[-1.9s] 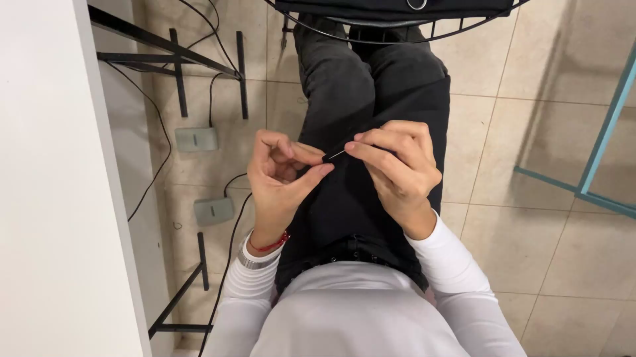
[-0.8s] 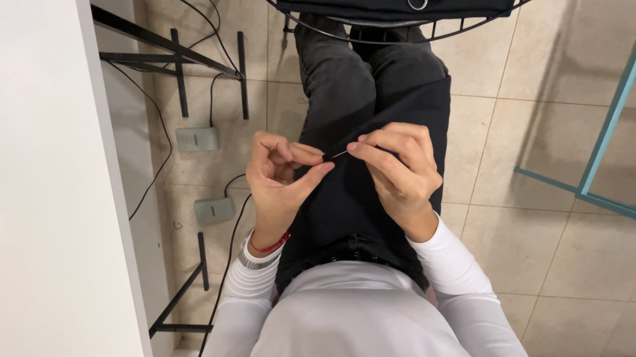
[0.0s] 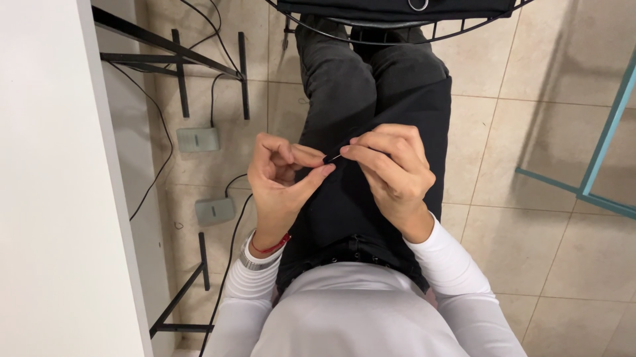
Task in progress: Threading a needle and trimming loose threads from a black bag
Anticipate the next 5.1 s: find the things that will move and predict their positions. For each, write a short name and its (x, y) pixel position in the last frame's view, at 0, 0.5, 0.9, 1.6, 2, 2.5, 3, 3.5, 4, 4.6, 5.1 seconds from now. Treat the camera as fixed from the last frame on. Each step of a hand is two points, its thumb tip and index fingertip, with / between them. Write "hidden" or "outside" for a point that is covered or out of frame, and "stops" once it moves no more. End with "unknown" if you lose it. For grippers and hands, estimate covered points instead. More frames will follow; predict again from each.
sewing needle: (337, 157) hidden hidden hidden hidden (333, 163) (338, 160) hidden hidden (299, 205) (299, 182)
left hand: (333, 166)/(290, 163) (335, 160)/(291, 165) (327, 161)/(292, 158) (324, 161)/(277, 152) (326, 161)/(278, 152) (329, 162)/(279, 154) (329, 162)/(281, 159) (325, 158)/(278, 156) (324, 148)/(317, 144) (310, 124)/(313, 133) (295, 95)/(301, 102)
right hand: (348, 143)/(343, 149) (323, 166)/(319, 155) (323, 156)/(308, 148) (336, 197)/(334, 204) (345, 174)/(344, 170) (338, 172)/(342, 167) (341, 171)/(344, 161) (376, 164)/(371, 160) (374, 174)/(368, 173) (312, 201)/(302, 203) (305, 179)/(297, 176)

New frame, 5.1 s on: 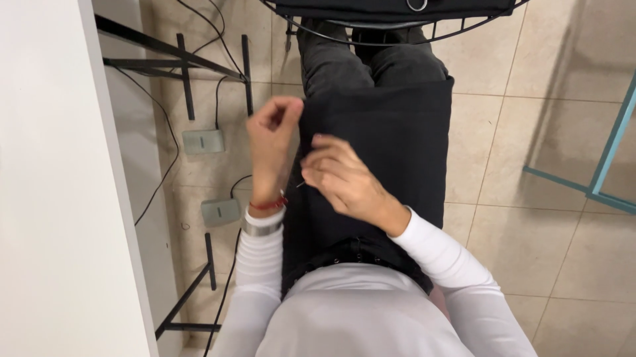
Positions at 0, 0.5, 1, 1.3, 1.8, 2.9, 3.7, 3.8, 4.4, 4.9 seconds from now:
sewing needle: (301, 184) hidden hidden hidden hidden hidden hidden hidden (314, 118) (319, 117)
large silver scissors: (417, 3) (417, 3) (382, 18) (364, 26) (333, 160) (348, 187) (338, 222) stops
left hand: (297, 98)/(303, 105) (305, 104)/(301, 108) (291, 105)/(291, 101) (290, 108)/(290, 103) (285, 107)/(285, 104) (246, 127)/(250, 128) outside outside (305, 113)/(304, 100) (317, 124)/(311, 126)
right hand: (306, 181)/(299, 179) (322, 115)/(319, 114) outside (373, 36)/(363, 26) (335, 190)/(320, 167) (372, 212)/(353, 183) (298, 144)/(296, 140) (305, 134)/(299, 129) (327, 115)/(323, 116) (329, 114)/(324, 117)

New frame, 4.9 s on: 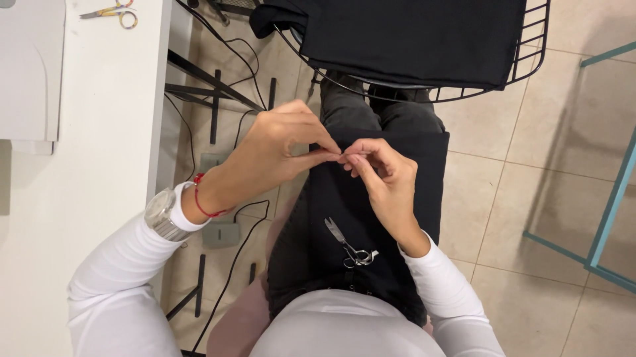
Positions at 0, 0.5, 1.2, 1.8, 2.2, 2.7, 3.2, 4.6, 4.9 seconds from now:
sewing needle: (342, 155) (349, 151) (359, 151) (356, 152) (367, 149) (375, 151) (366, 152) (309, 207) (265, 220)
left hand: (342, 158)/(338, 158) (340, 155)/(340, 147) (334, 125)/(326, 128) (345, 150)/(339, 150) (329, 149)/(323, 150) (347, 148)/(356, 135) (357, 146)/(349, 150) (10, 155)/(4, 154) (25, 132)/(12, 146)
right hand: (351, 153)/(347, 155) (355, 153)/(351, 153) (360, 149)/(358, 150) (355, 151)/(353, 150) (368, 146)/(365, 149) (377, 142)/(373, 144) (371, 142)/(368, 145) (410, 167)/(408, 160) (362, 201)/(380, 194)

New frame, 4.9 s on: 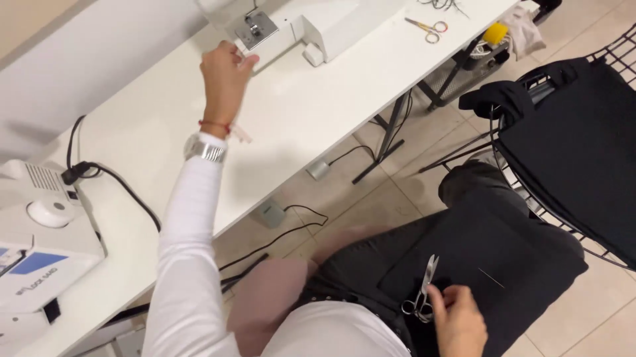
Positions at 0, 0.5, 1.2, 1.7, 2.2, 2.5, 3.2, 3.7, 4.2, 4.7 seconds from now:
sewing needle: (491, 278) (491, 278) hidden hidden hidden hidden hidden hidden hidden outside
large silver scissors: (423, 290) (421, 284) (405, 266) (350, 200) (258, 119) (247, 122) (295, 134) (326, 142) stops
length of thin dark thread: hidden (231, 78) (243, 163) (246, 137) (248, 151) (247, 165) hidden hidden hidden hidden
left hand: (260, 56)/(245, 58) (218, 99)/(212, 111) (208, 304)/(203, 306) (216, 178)/(230, 176) (257, 83)/(255, 81) (253, 88)/(253, 86) (356, 141)/(358, 149) (570, 282)/(566, 291) (527, 302)/(526, 309) outside
right hand: (429, 289)/(446, 295) (406, 302)/(425, 293) (415, 273)/(428, 258) (373, 219)/(374, 193) (269, 131)/(288, 135) (264, 130)/(283, 133) (337, 131)/(328, 122) (517, 316)/(516, 318) (426, 314)/(433, 316) outside

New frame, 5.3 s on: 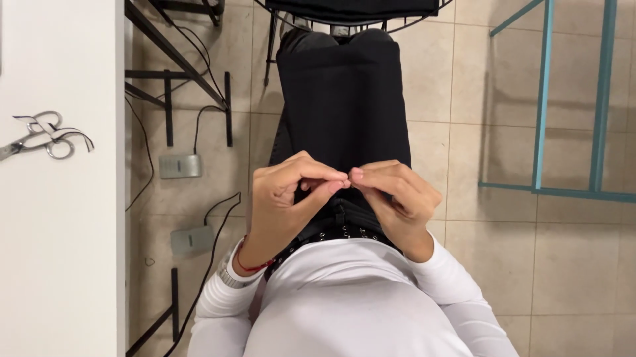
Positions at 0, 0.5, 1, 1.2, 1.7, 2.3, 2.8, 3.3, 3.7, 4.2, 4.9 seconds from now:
sewing needle: (351, 185) (357, 197) (358, 203) stops
left hand: (344, 182)/(346, 175) (352, 194)/(353, 191) (354, 202)/(354, 197) (354, 202)/(354, 197) (353, 200)/(355, 198) (355, 200)/(356, 198) (353, 201)/(355, 199) (355, 204)/(355, 200) (353, 205)/(354, 201) (355, 204)/(354, 200) (358, 210)/(355, 204)
right hand: (350, 179)/(356, 178) (358, 196)/(365, 190) (354, 205)/(360, 201) (354, 206)/(360, 201) (355, 206)/(358, 200) (355, 205)/(359, 201) (356, 205)/(359, 199) (357, 206)/(360, 202) (357, 208)/(360, 203) stops

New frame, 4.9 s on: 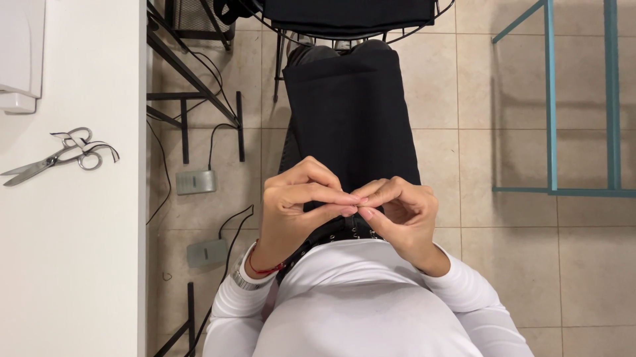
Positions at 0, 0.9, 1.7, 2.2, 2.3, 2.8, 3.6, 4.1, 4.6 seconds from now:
sewing needle: (359, 206) (448, 154) (479, 111) (494, 91) (477, 100) hidden hidden hidden hidden
left hand: (358, 206)/(355, 199) (286, 139)/(287, 137) (281, 124)/(278, 131) (281, 121)/(277, 126) (302, 126)/(300, 131) (323, 157)/(323, 153) (342, 152)/(364, 156) (352, 171)/(378, 174) (353, 178)/(365, 171)
right hand: (357, 208)/(359, 205) (439, 156)/(441, 156) (537, 18)/(540, 14) (489, 89)/(492, 92) (465, 95)/(465, 96) (333, 166)/(335, 183) (368, 134)/(377, 154) (367, 132)/(377, 150) (370, 147)/(382, 165)

